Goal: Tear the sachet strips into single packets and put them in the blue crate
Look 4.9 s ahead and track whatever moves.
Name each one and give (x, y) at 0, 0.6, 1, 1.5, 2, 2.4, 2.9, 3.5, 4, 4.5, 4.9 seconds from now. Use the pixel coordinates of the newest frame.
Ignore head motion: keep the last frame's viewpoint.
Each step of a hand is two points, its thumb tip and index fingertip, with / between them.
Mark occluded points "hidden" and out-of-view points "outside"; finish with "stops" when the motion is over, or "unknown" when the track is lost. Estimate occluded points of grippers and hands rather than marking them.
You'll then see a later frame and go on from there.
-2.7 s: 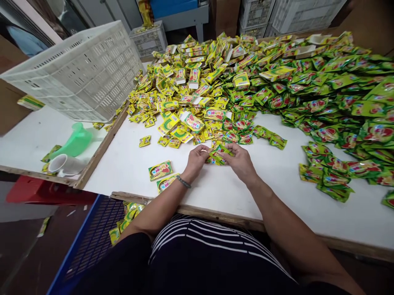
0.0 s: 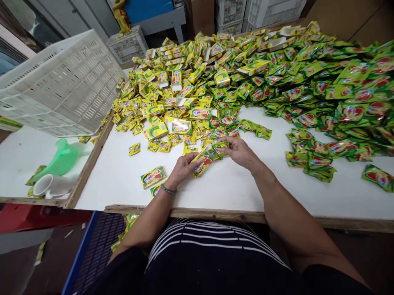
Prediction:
yellow-green watermelon carton: (202, 164) (202, 167) (199, 164) (196, 161) (196, 163) (200, 166) (194, 167) (165, 178) (158, 182) (153, 181) (153, 181)
green and yellow sachets: hidden hidden hidden hidden hidden hidden (218, 153) (218, 153) (218, 157) (220, 157) (229, 146)
left hand: (204, 160)/(206, 158) (207, 162)/(209, 158) (209, 162)/(208, 155) (203, 155)/(197, 147) (203, 157)/(198, 149) (205, 158)/(196, 150) (199, 154)/(194, 149) (179, 165)/(177, 160) (166, 183)/(164, 168) unknown
right hand: (215, 148)/(217, 145) (213, 153)/(212, 152) (212, 153)/(210, 144) (209, 148)/(208, 138) unknown

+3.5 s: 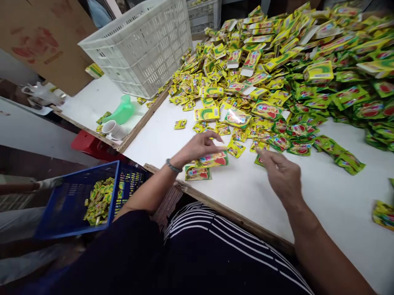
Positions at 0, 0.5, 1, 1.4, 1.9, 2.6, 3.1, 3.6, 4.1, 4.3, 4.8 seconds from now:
yellow-green watermelon carton: (212, 159) (196, 159) stops
yellow-green watermelon carton: (236, 118) (236, 118) (236, 118) (236, 118) (236, 118) (239, 115) (251, 155) (260, 157) (260, 159) (258, 158) (254, 160)
green and yellow sachets: (262, 158) (262, 161) (265, 163) (285, 155) (268, 155) (261, 152) (285, 151) (281, 147) (275, 153) (273, 153) (268, 154)
left hand: (228, 153)/(223, 146) (201, 163)/(202, 149) unknown
right hand: (261, 155)/(255, 152) (253, 165)/(257, 154) (261, 160)/(264, 155) (281, 150)/(287, 148) (273, 150)/(273, 150) (265, 151)/(268, 152) (289, 147)/(294, 153) (294, 143)/(293, 146) (277, 148)/(280, 154) (274, 149)/(278, 151) (272, 154)/(269, 151)

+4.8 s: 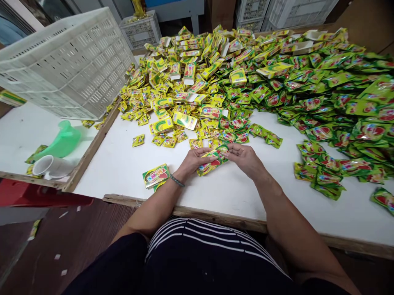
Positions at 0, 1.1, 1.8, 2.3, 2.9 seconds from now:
yellow-green watermelon carton: (209, 162) (207, 155) (212, 161) (208, 163) (186, 166)
right hand: (221, 153)/(221, 150) (215, 149)/(211, 151) (216, 151)/(215, 148) (219, 154)/(213, 151) (211, 161)/(208, 148)

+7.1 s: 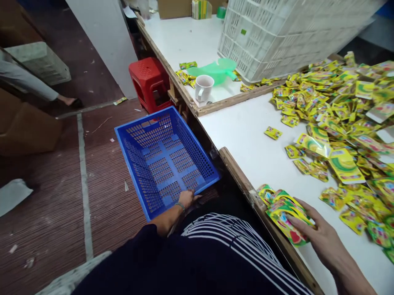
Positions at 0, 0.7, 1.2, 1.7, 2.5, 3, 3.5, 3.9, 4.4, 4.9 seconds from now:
yellow-green watermelon carton: (284, 205) (278, 180) (227, 144) hidden hidden hidden hidden hidden hidden hidden
yellow-green watermelon carton: (291, 223) (278, 190) (225, 156) hidden hidden hidden hidden hidden hidden hidden
yellow-green watermelon carton: (268, 196) (269, 171) (223, 134) hidden hidden hidden hidden hidden hidden hidden
yellow-green watermelon carton: (278, 216) (271, 189) (224, 150) hidden hidden hidden hidden hidden hidden hidden
yellow-green watermelon carton: (313, 146) (313, 146) (313, 146) (313, 146) (314, 143) (306, 166) (316, 220) (325, 208) (337, 203) (325, 193)
blue plastic crate: (166, 162) (213, 155) stops
green watermelon sachet: hidden hidden hidden hidden hidden hidden (380, 235) (371, 231) (363, 219) (353, 200)
left hand: (199, 196)/(195, 195) (289, 186)/(269, 166) (234, 149)/(228, 126) unknown
right hand: (288, 213)/(292, 199) (284, 177)/(279, 173) (272, 163)/(259, 150) (309, 159)/(301, 154) outside/(383, 168) outside/(392, 215) outside/(384, 227) (385, 230)/(374, 224) (376, 215)/(363, 210) (366, 203)/(357, 203)

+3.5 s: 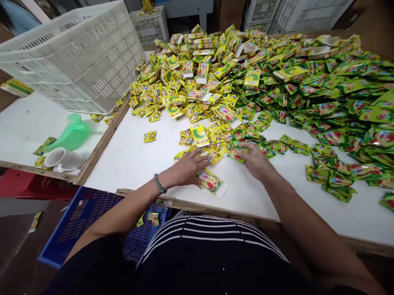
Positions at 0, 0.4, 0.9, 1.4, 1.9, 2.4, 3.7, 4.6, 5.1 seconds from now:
yellow-green watermelon carton: (211, 181) (209, 167) (204, 163) (197, 161) (195, 164) (200, 166) (202, 163) (204, 166) (199, 167)
green watermelon sachet: (237, 154) (232, 157) (221, 157) (209, 152) (204, 154) hidden hidden hidden hidden
left hand: (201, 186)/(212, 165) (213, 172)/(207, 166) (210, 162)/(211, 156) (204, 160)/(202, 156) (202, 161)/(199, 155) (208, 165)/(206, 157) (210, 160)/(205, 151) (208, 159)/(207, 152) (205, 157)/(205, 151)
right hand: (237, 146)/(238, 145) (232, 153)/(232, 149) (220, 151)/(219, 151) (219, 143)/(222, 143) (216, 155)/(226, 159) (210, 156)/(217, 161) (210, 156)/(208, 150) (211, 157)/(209, 154) (214, 162)/(205, 161)

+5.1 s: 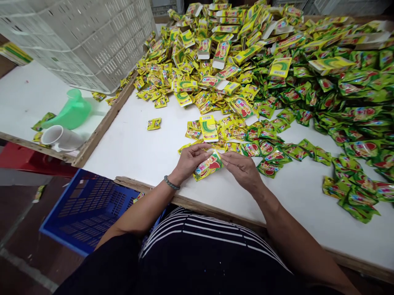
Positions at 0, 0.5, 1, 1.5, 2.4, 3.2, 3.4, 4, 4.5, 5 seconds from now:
yellow-green watermelon carton: (207, 166) (206, 164) (141, 159) (144, 156) stops
yellow-green watermelon carton: (209, 128) (209, 128) (209, 128) (209, 128) (208, 128) (219, 152) (221, 157) stops
green and yellow sachets: (250, 149) (250, 149) (250, 149) (245, 150) (233, 148) (244, 145) (241, 147) (239, 149) (237, 154) (236, 147)
left hand: (214, 155)/(213, 147) (215, 152)/(213, 145) (179, 149)/(172, 145) (212, 155)/(208, 147) (201, 132)/(207, 120) (225, 147)/(216, 144) (228, 153)/(220, 147) (230, 160)/(227, 154) (228, 163)/(230, 151) (228, 155)/(226, 144)
right hand: (222, 161)/(213, 158) (214, 158)/(210, 146) (252, 148)/(251, 137) (239, 149)/(246, 146) (229, 148)/(234, 141) (240, 144)/(243, 140) (239, 144)/(239, 140) (237, 147)/(239, 142) (230, 156)/(230, 150) (233, 146)/(238, 145)

